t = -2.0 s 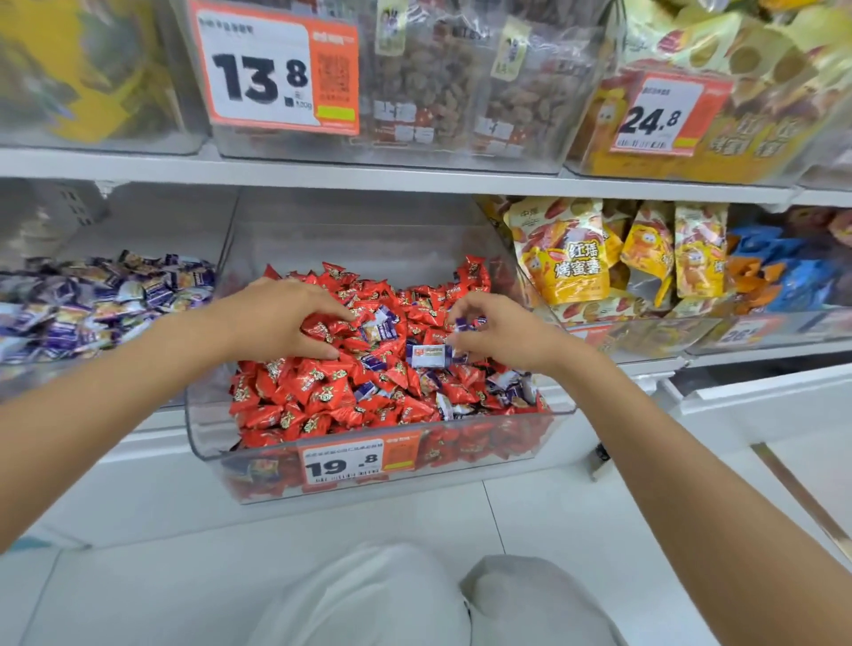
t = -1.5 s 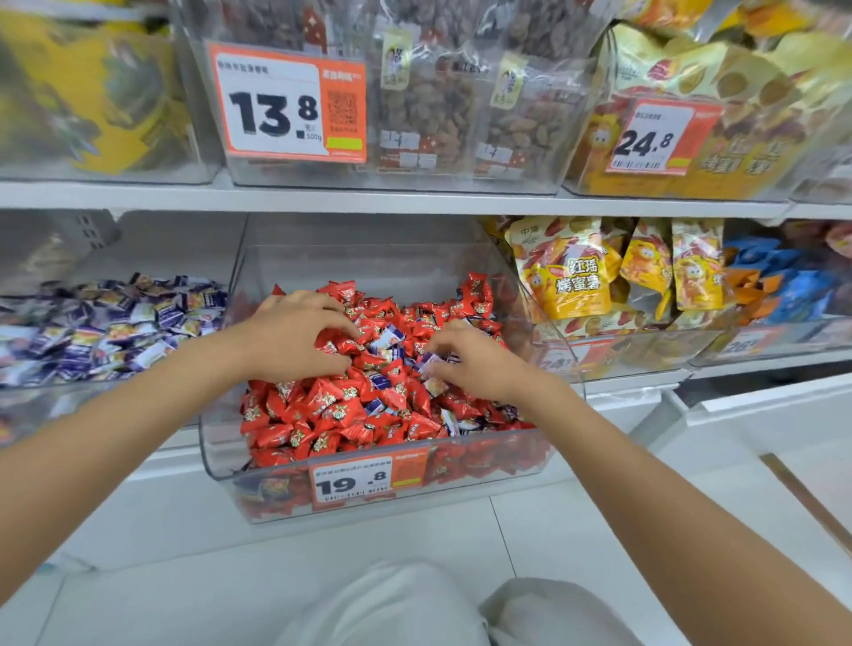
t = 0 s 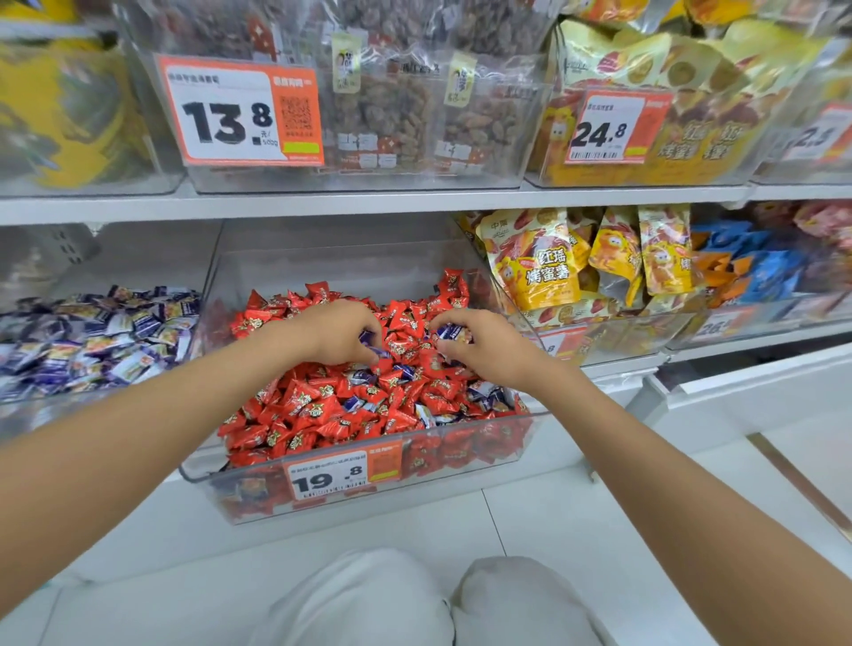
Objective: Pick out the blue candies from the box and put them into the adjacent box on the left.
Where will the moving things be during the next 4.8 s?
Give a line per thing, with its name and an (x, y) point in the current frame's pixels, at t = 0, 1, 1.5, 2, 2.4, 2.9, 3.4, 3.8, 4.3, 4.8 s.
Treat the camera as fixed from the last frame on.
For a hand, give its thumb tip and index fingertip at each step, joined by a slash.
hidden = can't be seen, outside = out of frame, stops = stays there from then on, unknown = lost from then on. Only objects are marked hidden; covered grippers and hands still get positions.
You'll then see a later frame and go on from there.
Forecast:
bunch of blue candies: (453, 333) (388, 352) (431, 314) (400, 317) (382, 351) (445, 319) (469, 318) (434, 396) (417, 332) (457, 320)
bunch of blue candies: (369, 341) (301, 293) (302, 290) (303, 294) (309, 298) (317, 299) (359, 353) (329, 304) (333, 309) (360, 357)
left hand: (381, 364)/(374, 358) (334, 303)/(327, 306) (333, 296)/(328, 301) (333, 300)/(328, 305) (337, 308)/(333, 308) (343, 308)/(350, 304) (369, 382)/(365, 375) (377, 323)/(378, 324) (336, 306)/(352, 319) (378, 390)/(384, 362)
right hand: (436, 341)/(429, 325) (367, 377)/(374, 350) (402, 325)/(404, 327) (385, 330)/(393, 336) (363, 379)/(373, 362) (424, 336)/(407, 323) (447, 332)/(438, 330) (420, 423)/(416, 395) (384, 357)/(386, 349) (433, 328)/(430, 316)

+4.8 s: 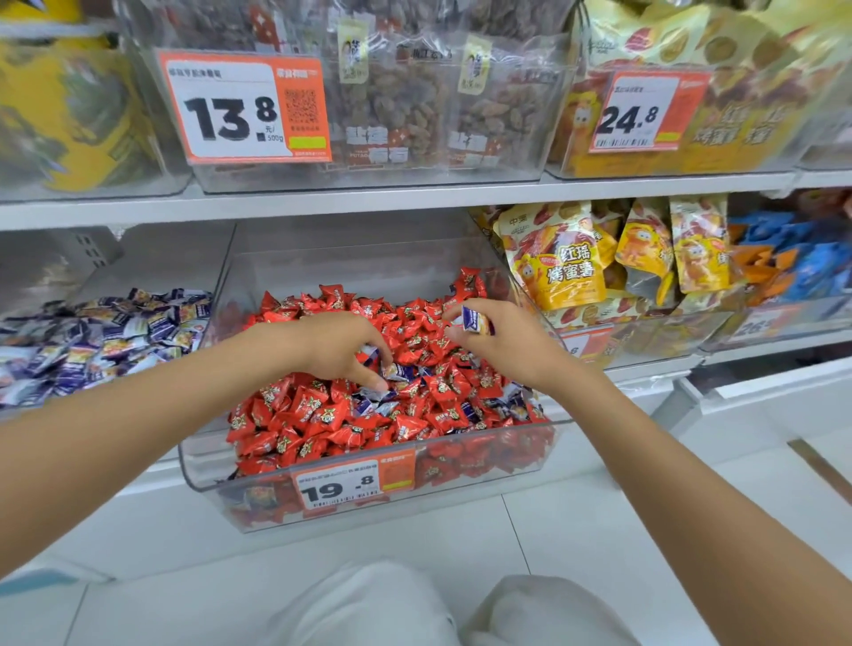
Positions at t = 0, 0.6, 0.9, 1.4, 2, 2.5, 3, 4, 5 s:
bunch of blue candies: (474, 321) (472, 334) (414, 375) (452, 319) (475, 343) (412, 326) (408, 334) (384, 378) (92, 309)
bunch of blue candies: (373, 360) (332, 307) (312, 306) (317, 299) (366, 292) (241, 285) (154, 310) (307, 324) outside
red wrapped candy: hidden (321, 309) (299, 304) (308, 307) (360, 295) (227, 292) (143, 318) (294, 332) outside
left hand: (391, 394)/(398, 365) (357, 319)/(349, 331) (343, 299)/(345, 314) (351, 321)/(348, 310) (389, 313)/(388, 309) (281, 299)/(283, 300) (201, 312)/(208, 318) (343, 343)/(343, 340) outside
right hand: (448, 329)/(446, 316) (439, 350)/(451, 350) (400, 397)/(415, 385) (420, 346)/(430, 359) (437, 363)/(433, 367) (389, 345)/(399, 355) (388, 355)/(407, 363) (365, 405)/(397, 409) (55, 347)/(75, 288)

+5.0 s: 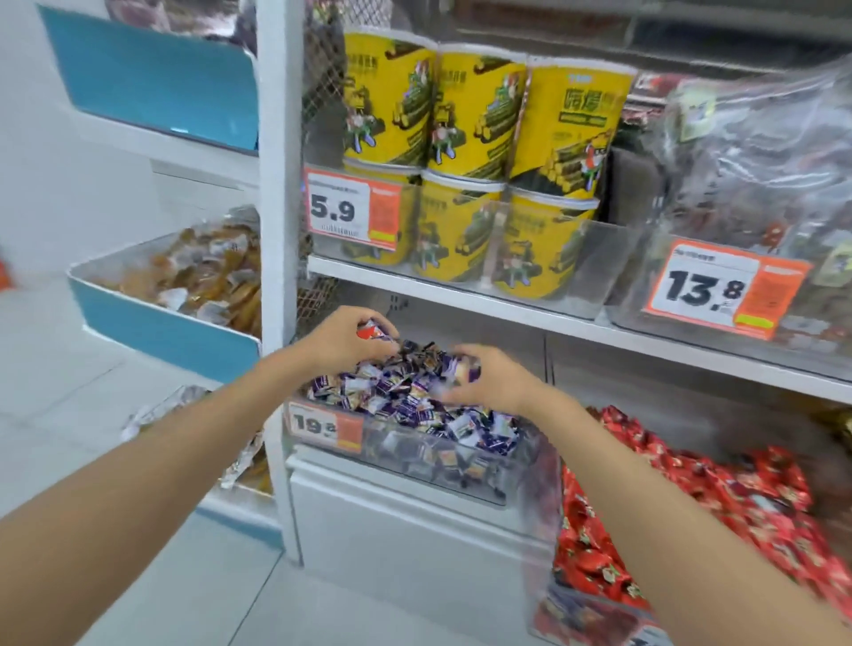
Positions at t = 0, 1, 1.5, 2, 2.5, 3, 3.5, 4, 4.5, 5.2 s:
red wrapped candy: (367, 333) (515, 379) hidden hidden hidden hidden hidden hidden hidden hidden
bunch of blue candies: hidden hidden hidden hidden hidden hidden hidden hidden (806, 504) outside
left hand: (401, 349)/(397, 343) (348, 408)/(344, 393) (689, 472)/(701, 459) (774, 572)/(773, 553) (823, 555)/(821, 533) (725, 515)/(733, 494) (659, 481)/(657, 463) (750, 510)/(727, 504) (626, 417)/(650, 422) (815, 527)/(815, 538)
right hand: (437, 393)/(446, 347) (513, 381)/(497, 372) outside outside outside outside outside (808, 534)/(769, 488) (779, 505)/(758, 487) outside

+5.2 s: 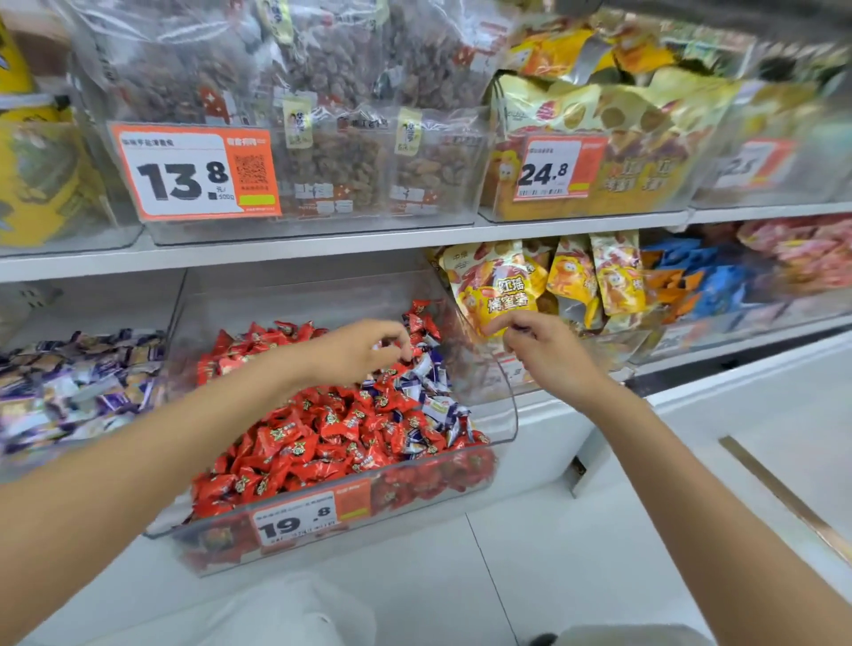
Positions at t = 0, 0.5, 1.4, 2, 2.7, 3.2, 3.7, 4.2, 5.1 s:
bunch of blue candies: hidden (437, 394) (436, 376) (421, 363) (315, 325) (316, 325) (254, 326) outside hidden
bunch of blue candies: (481, 366) (537, 386) (549, 398) (556, 409) (409, 377) (416, 352) (375, 322) outside hidden
left hand: (405, 355)/(407, 363) (440, 412)/(444, 390) (454, 408)/(448, 390) (435, 385)/(433, 365) (330, 341)/(325, 332) (329, 341)/(325, 328) (268, 344)/(263, 331) outside (347, 367)/(354, 355)
right hand: (509, 334)/(482, 336) (522, 388)/(504, 393) (531, 397)/(515, 402) (532, 408)/(518, 415) (397, 402)/(413, 356) (393, 368)/(389, 359) (345, 343)/(340, 337) outside (475, 378)/(473, 341)

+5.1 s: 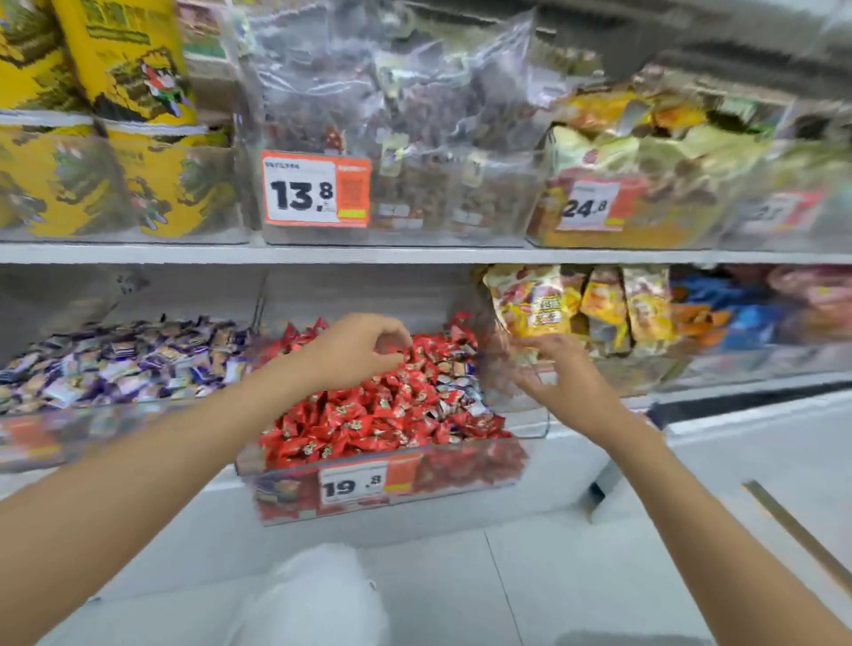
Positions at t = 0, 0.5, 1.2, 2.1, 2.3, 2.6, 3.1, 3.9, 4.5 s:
bunch of blue candies: hidden hidden (463, 349) (384, 321) (376, 325) (351, 332) (340, 339) stops
bunch of blue candies: hidden hidden hidden hidden hidden (405, 393) (446, 360) (449, 369) (462, 345)
left hand: (402, 361)/(409, 351) (482, 410)/(466, 342) (481, 361)/(463, 365) (403, 308)/(426, 299) (398, 313)/(418, 307) (373, 331)/(389, 313) (374, 304)/(368, 333) (369, 302)/(376, 337) (368, 299)/(377, 336)
right hand: (513, 381)/(513, 349) (518, 399)/(520, 353) (522, 399)/(517, 351) (428, 339)/(422, 323) (403, 340)/(400, 336) (401, 385)/(413, 359) (447, 361)/(421, 345) (438, 383)/(445, 380) (457, 347)/(449, 342)

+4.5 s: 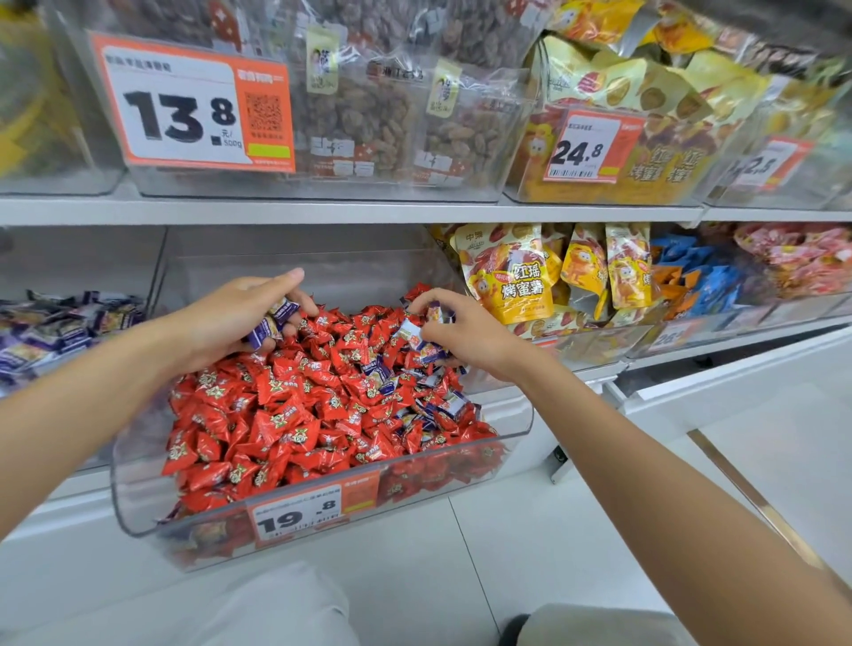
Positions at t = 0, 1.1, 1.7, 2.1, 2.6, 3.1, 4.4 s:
bunch of blue candies: (272, 321) (287, 328) (351, 332) (412, 368) (418, 369) (413, 354) outside
bunch of blue candies: (429, 324) (417, 320) (486, 319) (536, 339) (536, 341) (530, 342) (8, 319)
left hand: (306, 270)/(321, 317) (345, 318)/(362, 314) (393, 359)/(389, 354) (400, 416)/(405, 381) (436, 394)/(453, 384) (437, 374)/(447, 366) outside
right hand: (423, 327)/(413, 320) (396, 339)/(404, 334) (460, 338)/(465, 335) (508, 352)/(512, 347) (507, 355)/(512, 348) (503, 355)/(511, 347) outside

